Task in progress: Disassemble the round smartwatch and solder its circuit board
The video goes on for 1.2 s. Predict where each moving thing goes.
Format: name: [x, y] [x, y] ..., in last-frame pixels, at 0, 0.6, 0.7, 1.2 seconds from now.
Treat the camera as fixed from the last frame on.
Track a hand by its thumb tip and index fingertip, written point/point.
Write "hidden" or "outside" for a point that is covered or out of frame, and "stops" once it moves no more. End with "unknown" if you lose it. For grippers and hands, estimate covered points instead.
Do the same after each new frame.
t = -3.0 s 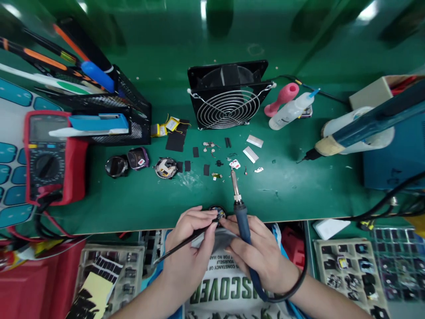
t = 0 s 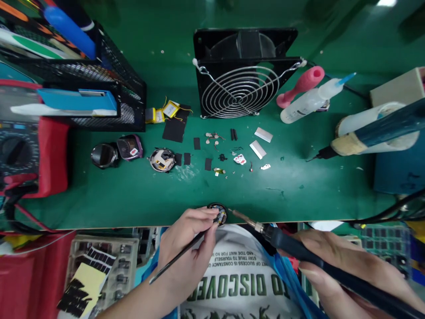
blue-handled soldering iron: [309, 257] [298, 245] [273, 234] [248, 209]
black tweezers: [182, 253] [176, 252] [168, 247] [169, 248]
left hand: [213, 224]/[215, 229] [207, 228]/[212, 230] [202, 229]/[205, 231] [201, 227]/[205, 232]
right hand: [296, 265]/[289, 246] [293, 258]/[280, 238] [260, 249]/[247, 246] [235, 223]/[227, 231]

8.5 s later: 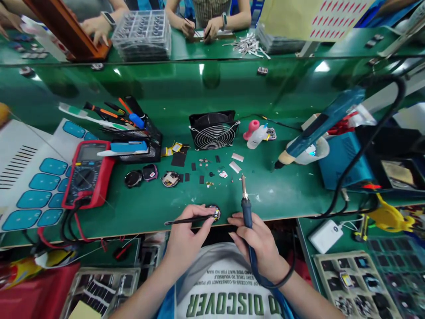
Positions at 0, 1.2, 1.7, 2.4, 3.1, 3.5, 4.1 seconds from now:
blue-handled soldering iron: [248, 223] [242, 217] [242, 219] [257, 215] [267, 228] [265, 229] [262, 230]
right hand: [233, 232]/[235, 239] [227, 228]/[225, 230] [228, 230]/[227, 235] [245, 231]/[240, 227] [261, 234]/[260, 224] unknown

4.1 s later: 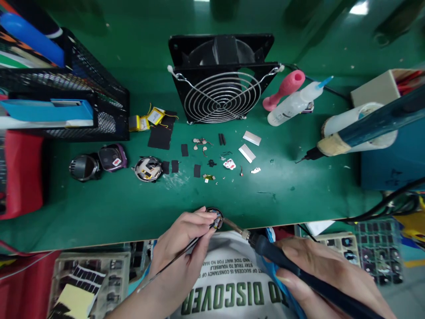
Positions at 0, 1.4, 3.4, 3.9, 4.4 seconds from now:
blue-handled soldering iron: [290, 263] [292, 266] outside [389, 237] [294, 215]
black tweezers: [179, 255] [180, 254] hidden hidden [268, 192]
right hand: [276, 268]/[280, 264] [279, 266]/[275, 259] outside unknown

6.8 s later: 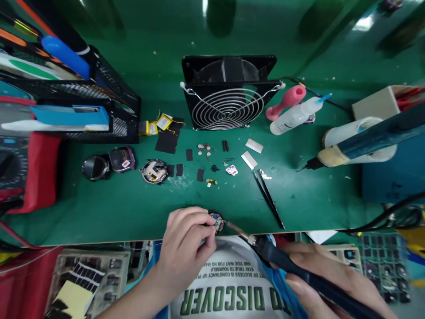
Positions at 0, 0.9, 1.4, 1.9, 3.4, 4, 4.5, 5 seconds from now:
blue-handled soldering iron: [290, 265] [291, 266] [293, 267] hidden [269, 243] [254, 240] [251, 240] [249, 238]
black tweezers: [268, 198] [268, 198] [268, 198] [268, 198] [172, 231] [179, 237] stops
right hand: [289, 275]/[285, 259] [276, 270]/[270, 256] [276, 271]/[269, 252] unknown

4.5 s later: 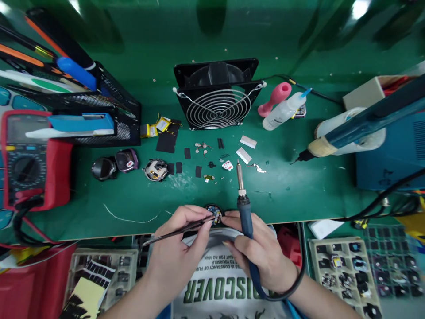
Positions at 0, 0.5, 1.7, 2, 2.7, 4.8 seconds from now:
blue-handled soldering iron: [247, 229] [245, 227] [284, 254] [282, 253] [299, 251] [342, 248]
right hand: [231, 242]/[232, 252] [228, 241]/[230, 249] [267, 261]/[267, 248] [264, 251]/[263, 251] [288, 260]/[276, 243] [320, 246]/[315, 233]

